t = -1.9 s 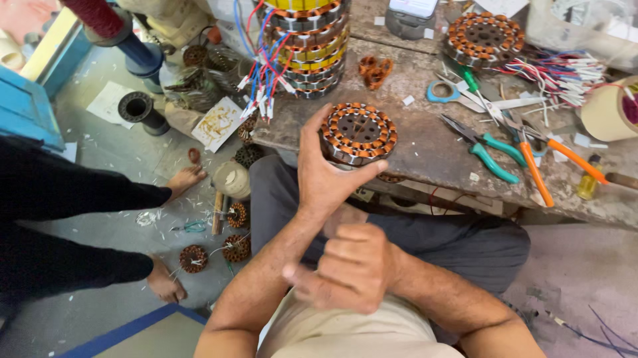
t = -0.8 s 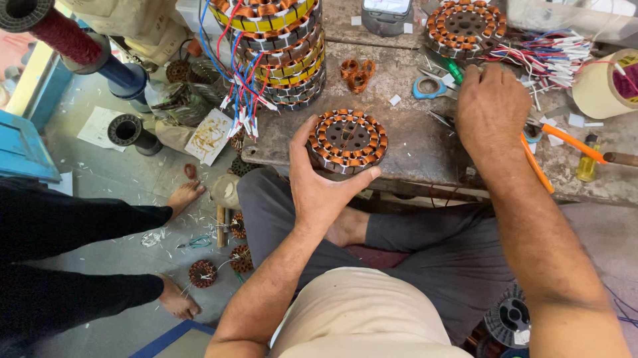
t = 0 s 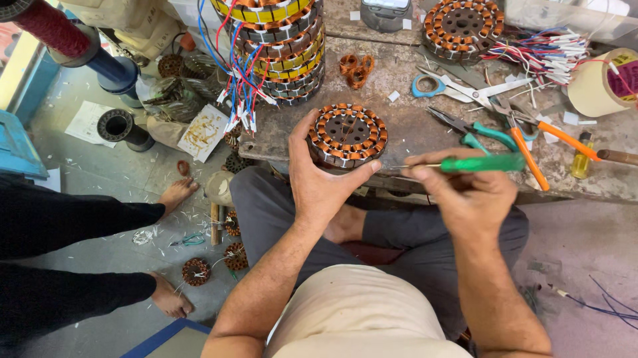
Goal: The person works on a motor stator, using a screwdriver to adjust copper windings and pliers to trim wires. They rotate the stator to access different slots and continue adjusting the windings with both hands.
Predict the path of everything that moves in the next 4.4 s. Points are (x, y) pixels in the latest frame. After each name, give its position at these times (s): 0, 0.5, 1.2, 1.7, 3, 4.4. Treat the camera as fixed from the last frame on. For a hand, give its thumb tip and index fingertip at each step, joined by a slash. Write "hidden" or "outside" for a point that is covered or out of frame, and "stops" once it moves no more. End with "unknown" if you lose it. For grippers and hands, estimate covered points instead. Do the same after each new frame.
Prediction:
copper-wound motor stator: (348, 135) (349, 137) (349, 135) (344, 133) (344, 130) (364, 123)
green-handled screwdriver: (454, 164) (417, 188) (399, 202) (416, 168) (374, 179) (440, 97)
left hand: (375, 164)/(312, 114) (370, 167)/(313, 113) (366, 164)/(321, 117) (370, 163)/(327, 122) (360, 160)/(320, 115) (390, 157)/(337, 104)
right hand: (422, 169)/(428, 160) (390, 179)/(407, 174) (371, 181)/(382, 183) (387, 166)/(408, 157) (349, 162)/(359, 159) (430, 114)/(441, 89)

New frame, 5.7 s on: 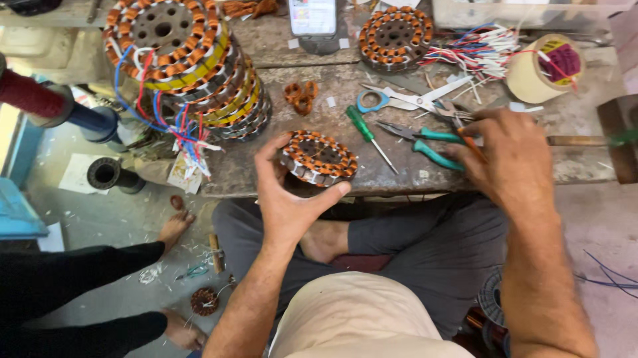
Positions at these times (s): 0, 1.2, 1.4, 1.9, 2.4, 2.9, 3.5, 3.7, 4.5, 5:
copper-wound motor stator: (319, 158) (317, 150) (319, 149) (324, 149) (337, 162) (342, 168) (343, 180) (342, 177) stops
orange-handled cutting pliers: (472, 136) (525, 103) (540, 104) (474, 165) (401, 240) (397, 247) (396, 248) (392, 246) (381, 242) (382, 236)
left hand: (345, 186)/(286, 138) (320, 174)/(284, 139) (306, 162)/(288, 137) (332, 192)/(286, 132) (352, 220)/(301, 159) (357, 221)/(307, 166) (354, 224)/(315, 181) (331, 243)/(282, 144) (307, 174)/(314, 156) (309, 174)/(314, 152)
right hand: (450, 149)/(467, 131) (506, 125)/(526, 119) (532, 140)/(530, 116) (479, 198)/(461, 180) (427, 250)/(402, 266) (420, 251)/(396, 267) (404, 259)/(398, 278) (390, 263)/(394, 272) (367, 247)/(375, 264) (371, 242)/(377, 260)

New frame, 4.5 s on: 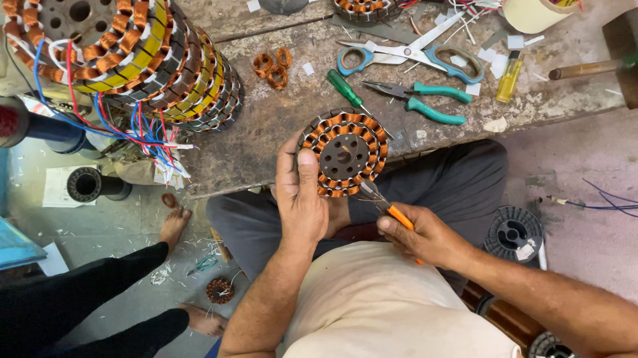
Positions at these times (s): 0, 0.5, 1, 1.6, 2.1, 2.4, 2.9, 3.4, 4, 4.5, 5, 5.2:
copper-wound motor stator: (343, 154) (342, 151) (341, 149) (342, 151) (359, 166) (336, 149) (330, 140) (344, 136) (356, 144) (358, 145) stops
orange-handled cutting pliers: (394, 214) (396, 209) (397, 208) (398, 208) (421, 192) (469, 183) (479, 56) (470, 64) stops
left hand: (304, 156)/(309, 132) (307, 155)/(308, 128) (304, 157)/(307, 128) (307, 162)/(305, 132) (318, 170)/(321, 144) (288, 154)/(296, 129) (276, 144)/(294, 119) (288, 142)/(314, 117) (296, 146)/(324, 123) (300, 148)/(323, 129) stops
right hand: (380, 221)/(390, 237) (383, 215)/(391, 232) (387, 215)/(386, 224) (388, 213)/(387, 228) (402, 198)/(400, 211) (446, 192)/(436, 175) (428, 81)/(464, 30) (386, 164)/(386, 108) (385, 174)/(403, 80) (393, 170)/(402, 119) (388, 174)/(395, 93) (392, 166)/(400, 105)

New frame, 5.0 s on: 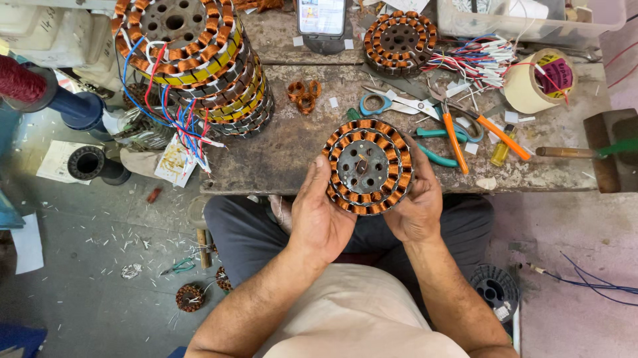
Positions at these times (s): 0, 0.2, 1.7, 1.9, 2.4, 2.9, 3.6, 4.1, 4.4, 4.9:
copper-wound motor stator: (367, 167) (369, 166) (292, 149) (287, 151) (302, 148) (304, 151) (303, 152) (308, 151) (307, 151) (313, 149)
left hand: (318, 160)/(339, 147) (320, 159)/(339, 145) (248, 152)/(258, 135) (245, 153)/(254, 139) (260, 148)/(268, 132) (265, 148)/(273, 133) (261, 149)/(271, 134) (265, 148)/(276, 135) (264, 147)/(276, 133) (268, 144)/(280, 131)
right hand: (387, 194)/(402, 132) (391, 189)/(404, 142) (359, 102)/(348, 86) (363, 100)/(358, 86) (327, 175)/(305, 151) (352, 154)/(341, 133) (328, 172)/(309, 146) (330, 180)/(301, 157) (345, 162)/(332, 133) (354, 173)/(344, 146)

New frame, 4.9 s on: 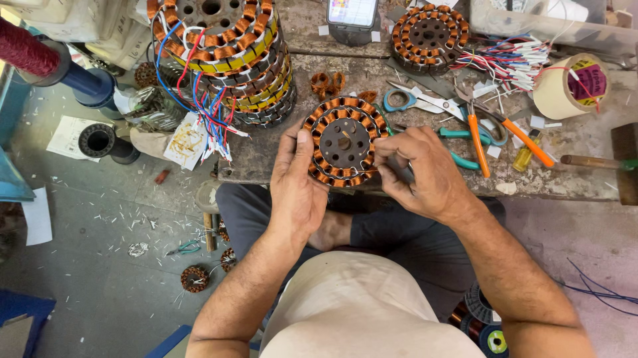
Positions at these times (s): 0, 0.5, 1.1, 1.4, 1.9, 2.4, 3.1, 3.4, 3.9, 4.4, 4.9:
copper-wound motor stator: (345, 141) (342, 139) (361, 145) (365, 147) (358, 145) (349, 144) (350, 140) (350, 142) (350, 145) (354, 150) (378, 132)
left hand: (300, 134)/(312, 120) (297, 133)/(322, 120) (311, 136)/(334, 124) (314, 138)/(336, 125) (306, 136)/(327, 119) (296, 137)/(316, 122) (302, 134)/(317, 123) (304, 137)/(316, 122) (305, 132)/(317, 127) (304, 130)/(325, 123) (336, 151)/(356, 150)
right hand: (384, 168)/(382, 141) (398, 156)/(424, 129) (384, 174)/(394, 122) (387, 177)/(399, 132) (415, 164)/(432, 142) (461, 107)/(452, 95) (380, 175)/(378, 154) (362, 179)/(360, 164) (380, 153)/(386, 140) (394, 176)/(389, 153) (412, 134)/(419, 108)

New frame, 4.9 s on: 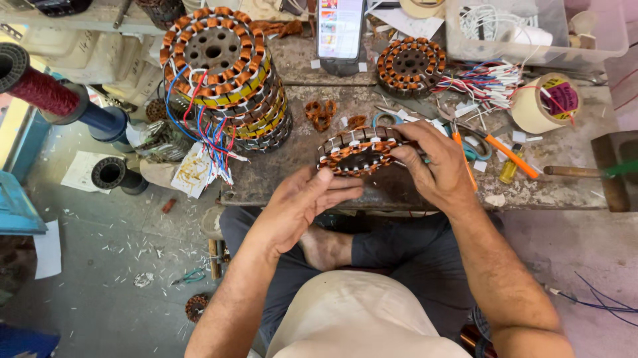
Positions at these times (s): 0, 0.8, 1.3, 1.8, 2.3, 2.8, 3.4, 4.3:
left hand: (322, 170)/(343, 169) (340, 167)/(324, 141) (341, 166)/(328, 140) (338, 164)/(325, 139) (337, 164)/(325, 138) (339, 165)/(327, 139) stops
right hand: (393, 152)/(397, 129) (374, 144)/(386, 107) (364, 160)/(368, 151) (350, 185)/(352, 175) (381, 179)/(389, 173) (366, 166)/(376, 151) (353, 173)/(357, 166) (371, 143)/(378, 141)

